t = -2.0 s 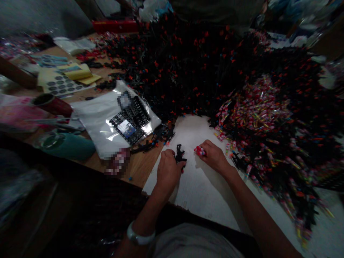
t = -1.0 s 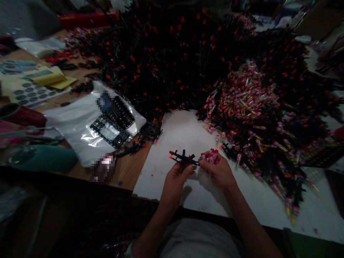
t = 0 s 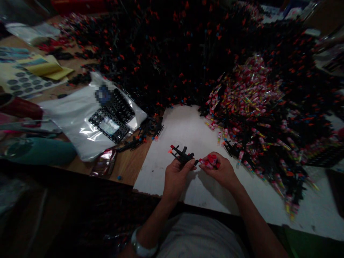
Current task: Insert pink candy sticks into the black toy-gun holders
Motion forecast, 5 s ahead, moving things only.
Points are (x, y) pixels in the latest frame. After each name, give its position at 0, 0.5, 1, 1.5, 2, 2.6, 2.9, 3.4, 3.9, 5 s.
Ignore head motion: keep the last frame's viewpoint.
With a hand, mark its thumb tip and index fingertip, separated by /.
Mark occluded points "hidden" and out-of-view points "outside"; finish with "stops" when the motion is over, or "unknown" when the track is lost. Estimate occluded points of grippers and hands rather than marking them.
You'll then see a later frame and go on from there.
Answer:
bunch of pink candy sticks: (210, 162) (204, 167) (210, 162) (209, 164) (206, 165) (209, 166) (211, 162) (210, 167) (207, 169) (224, 155)
black toy gun with red and orange tips: (183, 156) (180, 157) (180, 155) (182, 155) (180, 156) (180, 158) (182, 156) (181, 157) (181, 159) (209, 144)
left hand: (195, 161)/(193, 159) (192, 162)/(190, 160) (192, 159)/(193, 158) (193, 160)/(193, 159) (191, 161)/(190, 157) (197, 163)/(194, 160) (197, 161)/(196, 159) (198, 162)/(194, 159) (199, 164)/(195, 161) (170, 144)/(168, 141)
right hand: (201, 166)/(205, 164) (193, 177)/(197, 174) (201, 164)/(205, 162) (200, 165)/(205, 165) (197, 168)/(203, 168) (201, 167)/(203, 165) (201, 164)/(206, 164) (202, 167)/(205, 165) (203, 170)/(202, 168) (214, 154)/(220, 150)

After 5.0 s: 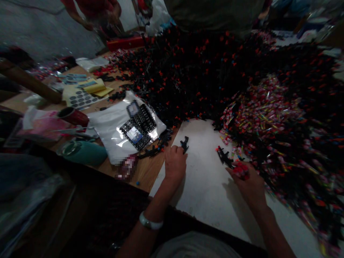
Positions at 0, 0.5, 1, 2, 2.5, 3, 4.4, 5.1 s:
bunch of pink candy sticks: (240, 171) (216, 165) (226, 171) (220, 182) (219, 183) (259, 166) (227, 158) (225, 175)
black toy gun with blue and orange tips: (184, 145) (200, 166) (198, 161) (200, 162) (200, 161) (245, 167) hidden hidden
black toy gun with blue and orange tips: hidden hidden hidden hidden hidden (198, 149) (205, 164) (199, 164)
left hand: (185, 154)/(184, 151) (198, 170)/(197, 159) (213, 172)/(210, 171) (213, 171)/(209, 171) (212, 170)/(208, 171) (197, 158)/(195, 153) (196, 165)/(198, 166) (211, 170)/(210, 170)
right hand: (230, 168)/(235, 164) (211, 169)/(216, 170) (216, 175)/(218, 172) (219, 185)/(215, 176) (219, 186)/(212, 176) (251, 165)/(251, 157) (216, 159)/(216, 164) (217, 179)/(216, 169)

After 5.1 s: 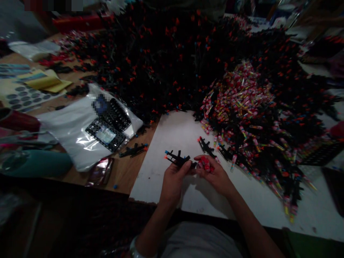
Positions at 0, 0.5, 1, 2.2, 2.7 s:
bunch of pink candy sticks: (205, 166) (206, 166) (206, 168) (210, 163) (198, 168)
black toy gun with blue and orange tips: (133, 150) (133, 150) (133, 150) hidden (178, 161)
right hand: (197, 171)/(197, 161) (198, 170)/(202, 168) (198, 171)/(201, 169) (200, 163)/(202, 156) (193, 171)/(192, 165)

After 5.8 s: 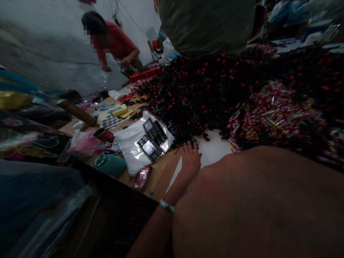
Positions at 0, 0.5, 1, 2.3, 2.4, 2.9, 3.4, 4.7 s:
bunch of pink candy sticks: hidden hidden hidden (232, 164) (237, 167) (248, 200) (242, 206) hidden
black toy gun with blue and orange tips: hidden hidden hidden (215, 161) (214, 166) (213, 183) (220, 185) hidden
left hand: (198, 153)/(194, 143) (197, 152)/(194, 142) (199, 158)/(199, 147) (203, 161)/(210, 157) (205, 168)/(209, 159) (225, 186)/(224, 187) (232, 191)/(231, 192) (217, 175)/(215, 167)

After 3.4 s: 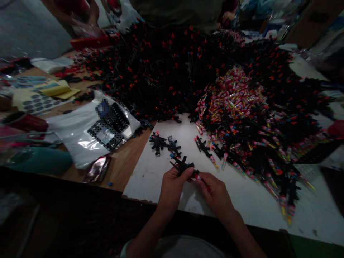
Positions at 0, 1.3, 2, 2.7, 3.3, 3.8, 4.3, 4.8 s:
bunch of pink candy sticks: (202, 181) hidden (198, 165) (201, 172) (197, 171) (198, 173) (196, 175) (195, 177)
black toy gun with orange tip: (157, 143) (157, 143) (181, 160) (166, 166) (174, 167) stops
left hand: (193, 169)/(193, 170) (181, 158)/(180, 150) (170, 166)/(167, 163) (176, 164)/(178, 165) (188, 171)/(187, 171) (189, 172)/(188, 172) (187, 171)/(187, 173) (187, 172)/(185, 172)
right hand: (199, 180)/(195, 178) (248, 142)/(252, 134) (190, 165)/(192, 165) (199, 167)/(202, 162) (197, 171)/(194, 171) (199, 170)/(195, 173) (196, 171)/(195, 178) (195, 173)/(194, 181)

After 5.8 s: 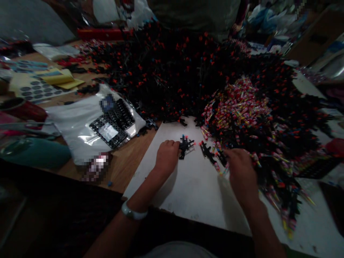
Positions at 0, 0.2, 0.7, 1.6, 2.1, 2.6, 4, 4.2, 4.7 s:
bunch of pink candy sticks: (202, 176) (203, 174) (204, 171) (199, 178) (202, 172) (205, 166) (204, 175) stops
black toy gun with orange tip: (184, 148) (179, 144) (183, 163) (184, 163) hidden hidden hidden hidden hidden
black toy gun with blue and orange tips: (185, 140) (185, 140) (185, 140) (185, 140) (182, 145) (190, 171) (187, 165) stops
left hand: (180, 149)/(181, 144) (176, 150)/(178, 150) (189, 167)/(189, 168) (194, 171)/(189, 170) (193, 154)/(185, 145) (185, 175)/(191, 170) (193, 171)/(193, 164) (193, 170)/(193, 164) (194, 172)/(193, 167)
right hand: (232, 159)/(227, 150) (202, 169)/(196, 159) (205, 175)/(202, 169) (201, 183)/(197, 173) (241, 154)/(253, 139) (197, 164)/(197, 162) (205, 176)/(202, 171) (204, 178)/(203, 173) (201, 182)/(202, 173)

